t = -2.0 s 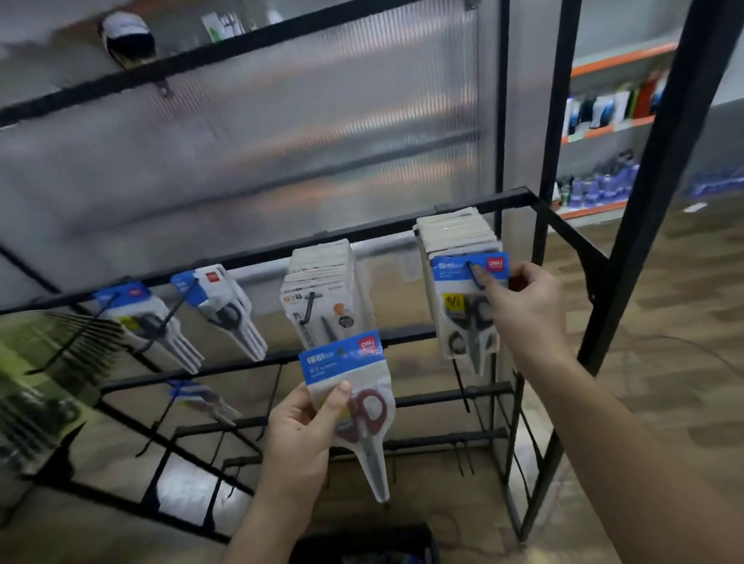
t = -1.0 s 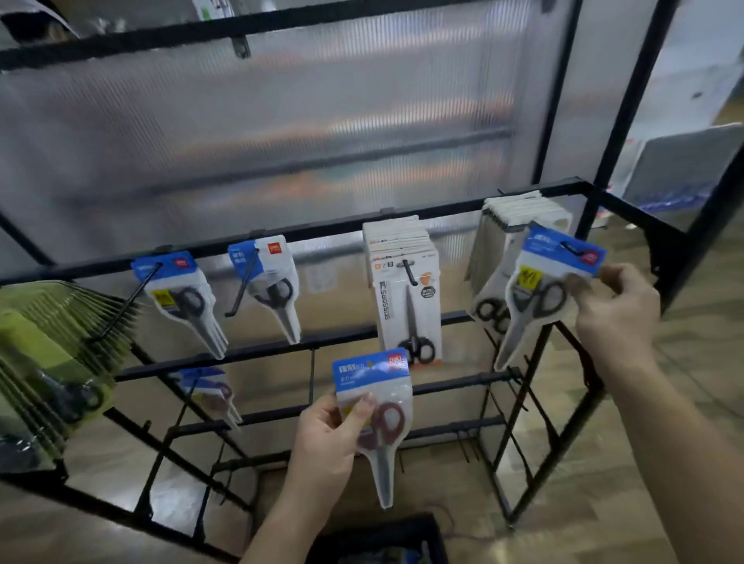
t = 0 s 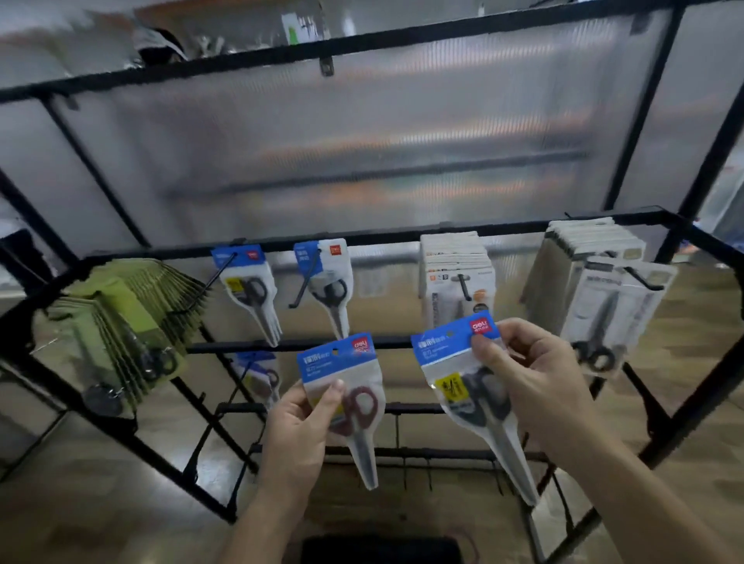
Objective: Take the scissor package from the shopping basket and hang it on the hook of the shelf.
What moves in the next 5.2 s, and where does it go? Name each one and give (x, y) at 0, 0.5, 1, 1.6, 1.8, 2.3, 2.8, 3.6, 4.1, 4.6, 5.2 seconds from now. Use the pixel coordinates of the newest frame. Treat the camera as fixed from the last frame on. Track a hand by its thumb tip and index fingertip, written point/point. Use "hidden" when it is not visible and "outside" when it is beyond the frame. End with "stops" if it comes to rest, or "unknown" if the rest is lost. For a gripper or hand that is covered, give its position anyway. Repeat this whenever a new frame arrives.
red-handled scissors package: (350, 404) (224, 425) (198, 413) (170, 430) (178, 439) (214, 448) (239, 451) (261, 377) stops
black scissors package with yellow sticker: (477, 393) (302, 362) (270, 364) (202, 369) (215, 352) (242, 291) stops
left hand: (338, 385)/(347, 383) (186, 407)/(194, 405) (145, 398)/(167, 390) (115, 411)/(140, 405) (130, 421)/(143, 418) (181, 424)/(180, 429) (208, 426)/(214, 426) (221, 403)/(229, 409) (268, 455)/(275, 433) (334, 523)/(337, 479) (311, 555)/(320, 507)
right hand: (478, 340)/(473, 345) (294, 312)/(299, 320) (257, 315)/(270, 320) (192, 323)/(196, 326) (206, 305)/(214, 309) (226, 298)/(260, 284) (233, 431)/(250, 407) (258, 454)/(279, 432) (314, 490)/(335, 444) (401, 555)/(417, 515) outside/(403, 535)

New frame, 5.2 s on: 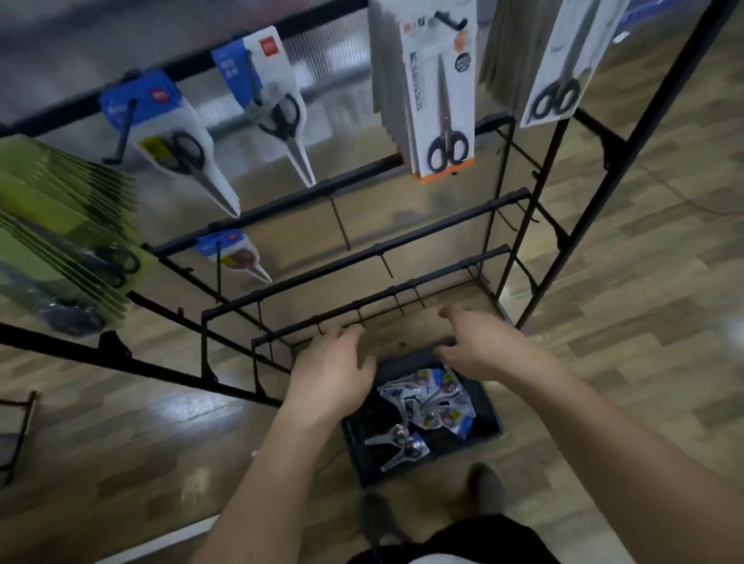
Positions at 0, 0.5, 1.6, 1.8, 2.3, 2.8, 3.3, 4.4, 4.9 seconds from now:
blue-and-white black scissors package: (392, 436) (392, 436) (392, 436) (398, 441) (382, 425) (380, 430) (378, 427) (395, 443) (363, 397)
blue-and-white black scissors package: (408, 451) (408, 451) (408, 451) (408, 451) (394, 427) (406, 416) (414, 415) (421, 439) (406, 393)
left hand: (373, 352)/(362, 322) (346, 425)/(340, 410) (384, 447)/(380, 430) (385, 446)/(380, 430) (395, 438)/(395, 430) (383, 423)/(393, 423) (384, 430)/(374, 409) (402, 447)/(394, 432) (378, 411)/(362, 382)
right hand: (434, 346)/(440, 313) (427, 425)/(432, 395) (407, 450)/(404, 435) (410, 448)/(405, 435) (391, 424)/(376, 412) (414, 411)/(406, 405) (408, 398)/(403, 397) (424, 430)/(422, 420) (421, 382)/(418, 369)

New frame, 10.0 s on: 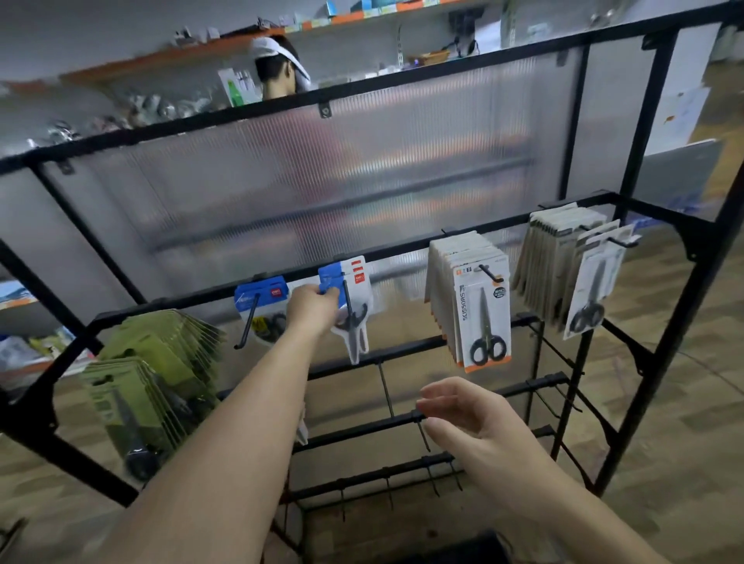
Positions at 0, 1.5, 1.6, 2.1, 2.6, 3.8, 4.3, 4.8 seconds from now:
red-handled scissors package: hidden outside outside outside outside outside outside (346, 560)
left hand: (332, 286)/(333, 302) (370, 556)/(364, 506) (381, 552)/(372, 503) outside outside outside outside (341, 546)/(333, 512)
right hand: (427, 421)/(417, 401) outside/(436, 513) outside/(442, 504) outside outside outside outside outside

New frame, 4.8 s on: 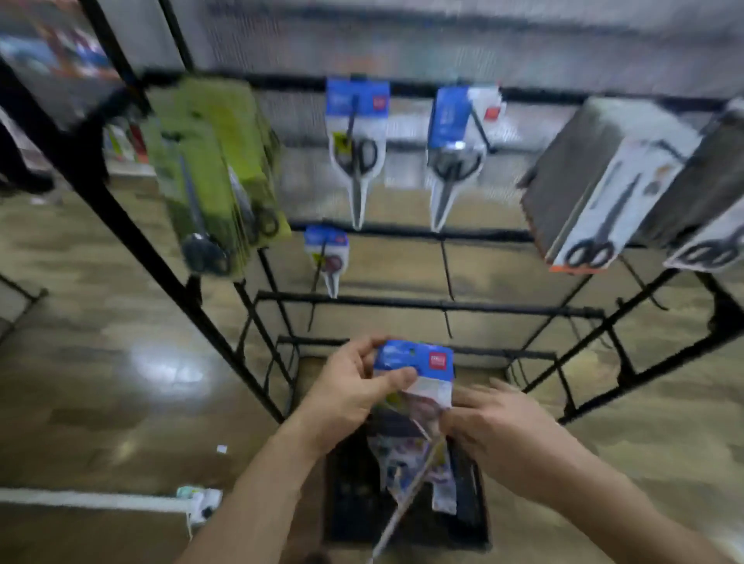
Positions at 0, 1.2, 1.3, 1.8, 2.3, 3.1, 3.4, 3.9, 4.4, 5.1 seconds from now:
red-handled scissors package: (416, 393) (418, 315) (410, 306) (422, 336) (314, 347) (236, 336) (246, 326) (269, 323) (298, 321) (310, 327)
red-handled scissors package: (418, 477) (652, 358) (652, 347) (601, 352) (444, 341) (299, 319) (300, 312) (309, 284) (311, 248) (311, 248)
left hand: (410, 381)/(398, 350) (403, 256)/(408, 244) (399, 252)/(403, 240) (409, 302)/(420, 292) (294, 316)/(298, 305) (222, 306)/(224, 297) (230, 296)/(232, 290) (253, 299)/(255, 293) (288, 287)/(288, 284) (299, 295)/(300, 296)
right hand: (457, 444)/(437, 425) (667, 292)/(670, 268) (661, 290)/(666, 267) (590, 306)/(586, 292) (439, 304)/(434, 301) (317, 303)/(318, 304) (319, 294)/(320, 289) (324, 270)/(327, 271) (340, 276)/(346, 269) (344, 318)/(347, 310)

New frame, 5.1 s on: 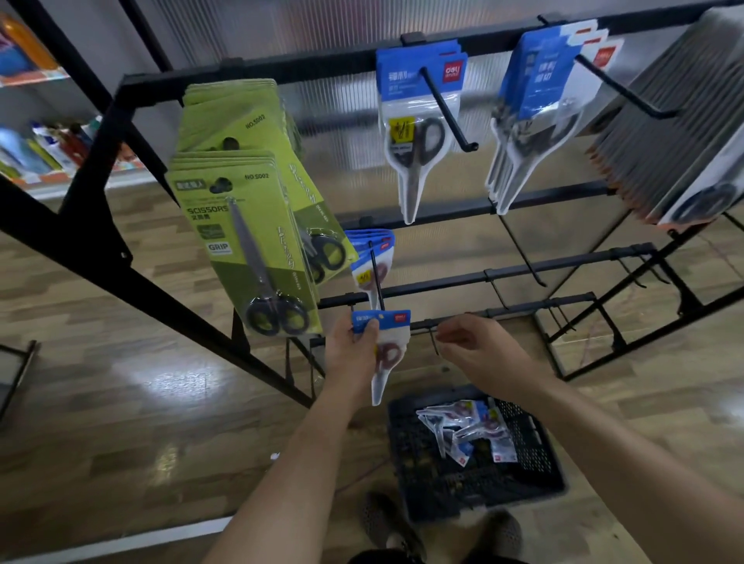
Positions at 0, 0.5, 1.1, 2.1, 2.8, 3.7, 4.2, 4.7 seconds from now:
red-handled scissors package: (384, 351) (377, 279) (375, 281) (375, 281) hidden hidden hidden hidden
blue-and-white black scissors package: (456, 445) (456, 445) (456, 445) (456, 445) (456, 445) (456, 459) (454, 466) (466, 458)
left hand: (370, 324)/(370, 323) (368, 280)/(356, 280) (512, 401)/(491, 360) (509, 484)/(496, 452) (473, 492)/(466, 469) (452, 471)/(444, 455) (458, 477)/(450, 464) (452, 475)/(441, 462)
right hand: (439, 343)/(434, 331) (475, 363)/(474, 344) (591, 398)/(576, 347) (568, 479)/(559, 445) (451, 446)/(446, 428) (443, 448)/(447, 443) (430, 445)/(440, 439) (443, 450)/(449, 449)

